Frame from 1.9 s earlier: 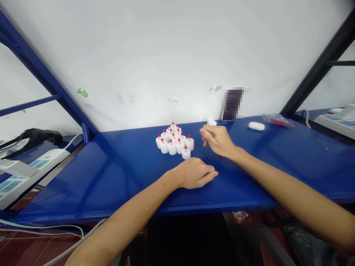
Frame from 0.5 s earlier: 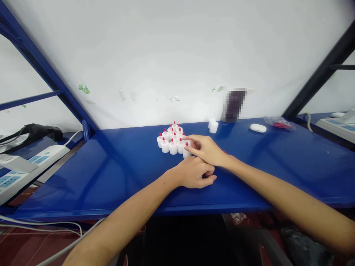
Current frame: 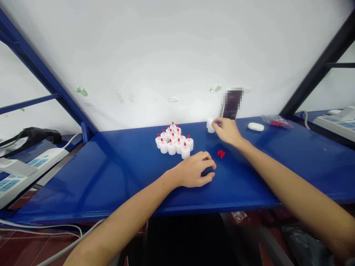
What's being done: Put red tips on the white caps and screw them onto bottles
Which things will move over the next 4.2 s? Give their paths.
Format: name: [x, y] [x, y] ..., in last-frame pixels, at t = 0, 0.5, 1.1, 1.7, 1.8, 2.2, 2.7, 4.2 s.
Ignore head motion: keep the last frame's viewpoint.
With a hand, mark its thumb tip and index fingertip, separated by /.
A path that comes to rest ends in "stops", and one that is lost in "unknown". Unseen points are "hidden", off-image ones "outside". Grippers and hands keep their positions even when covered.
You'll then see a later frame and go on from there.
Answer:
white nozzle cap: [211, 123] [212, 124] [209, 128] [216, 122] [217, 122] [218, 122] [216, 125] [202, 135]
left hand: [214, 175]/[215, 172] [214, 175]/[218, 167] [216, 176]/[225, 164] [219, 175]/[226, 162] [219, 175]/[227, 162] [218, 175]/[226, 161] [219, 175]/[222, 161] [194, 139]/[196, 134]
right hand: [213, 124]/[211, 127] [211, 127]/[212, 122] [204, 128]/[207, 125] [211, 122]/[215, 121] [212, 121]/[217, 121] [213, 121]/[217, 122] [209, 125]/[211, 127] [200, 136]/[195, 137]

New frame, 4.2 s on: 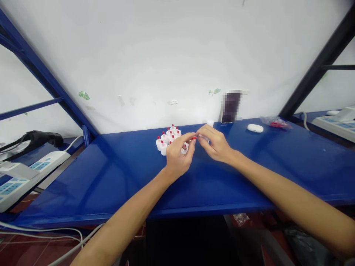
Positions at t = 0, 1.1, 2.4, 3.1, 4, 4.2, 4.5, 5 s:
white nozzle cap: [202, 137] [204, 139] [209, 130] [199, 155] stops
white nozzle cap: [205, 137] [205, 137] [205, 137] [205, 137] [206, 137] [206, 135] [208, 131] [211, 127]
small red tip: [195, 137] [199, 140] [205, 133] hidden [198, 151] stops
left hand: [194, 142]/[196, 137] [195, 148]/[203, 142] [208, 168]/[213, 171] [216, 185]/[217, 183] [226, 190]/[232, 170] [226, 190]/[232, 170] [226, 189]/[231, 170] [226, 190]/[229, 173]
right hand: [200, 138]/[195, 139] [195, 144]/[197, 139] [199, 134]/[203, 127] [193, 152]/[196, 152] [204, 139]/[205, 136] [204, 137]/[206, 134] [204, 131]/[206, 129] [208, 126]/[210, 127]

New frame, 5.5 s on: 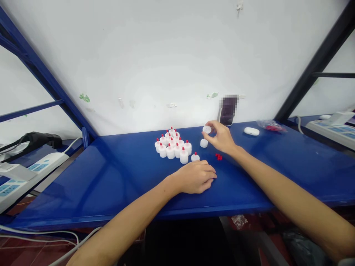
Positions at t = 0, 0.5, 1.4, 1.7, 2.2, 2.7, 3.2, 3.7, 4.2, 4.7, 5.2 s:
white nozzle cap: [207, 130] [203, 138] [200, 146] [202, 146] [202, 146] [205, 142] [206, 146] [207, 144] [206, 145] [206, 146] [202, 140]
small red tip: hidden hidden [193, 142] [196, 141] [200, 139] [204, 137] [204, 141] [205, 141] [205, 141] [204, 141] [200, 134]
left hand: [212, 180]/[216, 179] [203, 157]/[209, 152] [190, 144]/[192, 135] [196, 149]/[199, 137] [205, 160]/[206, 137] [197, 153]/[199, 140] [193, 151]/[199, 151] [193, 151]/[198, 153] [193, 152]/[198, 153] [193, 152]/[197, 154] [207, 172]/[210, 174]
right hand: [204, 132]/[205, 127] [198, 138]/[199, 137] [193, 148]/[193, 141] [193, 147]/[196, 135] [194, 146]/[191, 127] [196, 141]/[195, 134] [195, 146]/[202, 145] [194, 142]/[205, 144] [195, 143]/[203, 142] [193, 145]/[204, 145] [193, 142]/[195, 138]

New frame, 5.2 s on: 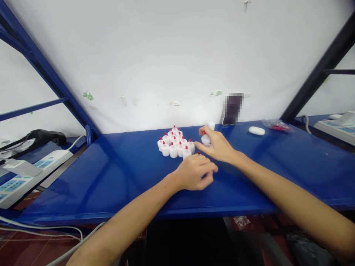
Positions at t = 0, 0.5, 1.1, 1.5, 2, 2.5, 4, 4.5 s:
white nozzle cap: [206, 139] [200, 149] [198, 153] stops
white nozzle cap: hidden [208, 142] [208, 142] [207, 141] [207, 139] [208, 139] [225, 132] [213, 151]
small red tip: [204, 133] [200, 144] [199, 149] [199, 149] [199, 149] [199, 149] hidden hidden
left hand: [211, 171]/[214, 173] [214, 182]/[214, 183] [215, 181]/[218, 179] [220, 180]/[226, 168] [220, 180]/[231, 167] [222, 179]/[229, 166] [209, 157]/[216, 158] [203, 148]/[203, 142]
right hand: [197, 141]/[198, 136] [197, 147]/[199, 145] [203, 132]/[209, 139] [204, 140]/[207, 136] [204, 142]/[206, 142] [207, 140]/[206, 141] [217, 133]/[221, 135] [205, 151]/[211, 155]

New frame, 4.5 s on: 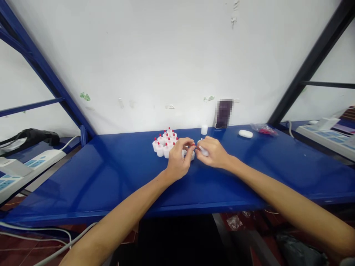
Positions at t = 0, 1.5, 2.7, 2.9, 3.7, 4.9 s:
white nozzle cap: [203, 151] [204, 150] [191, 147] [190, 150] stops
left hand: [193, 148]/[193, 142] [196, 155]/[201, 148] [203, 180]/[203, 181] [203, 180]/[202, 181] [216, 183]/[219, 166] [211, 174]/[210, 165]
right hand: [196, 151]/[201, 155] [196, 150]/[202, 154] [191, 144]/[188, 145] [190, 146]/[188, 144] [200, 145]/[203, 144] [203, 142]/[206, 143]

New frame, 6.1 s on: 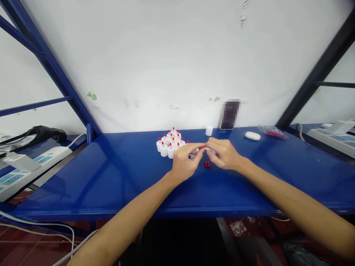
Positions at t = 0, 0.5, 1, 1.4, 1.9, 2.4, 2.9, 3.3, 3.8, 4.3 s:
white nozzle cap: [211, 150] [211, 151] [211, 151] [214, 150] [216, 148] [220, 144] [208, 147] [201, 153] stops
small red tip: [202, 148] [204, 150] [206, 150] [209, 148] [210, 149] [216, 143] [207, 142] [205, 145] [203, 149] [203, 149]
left hand: [204, 150]/[205, 146] [206, 151]/[204, 150] [207, 153]/[206, 151] [203, 154]/[210, 148] [202, 155]/[210, 150] [202, 159]/[207, 160] [205, 169]/[210, 165] [204, 168]/[208, 167] stops
right hand: [208, 151]/[205, 152] [207, 151]/[204, 150] [205, 150]/[201, 151] [206, 150]/[204, 152] [206, 151]/[210, 151] [209, 146]/[216, 148] [206, 143]/[205, 149] [201, 149]/[199, 145] [211, 141]/[214, 144] [208, 130]/[213, 126]

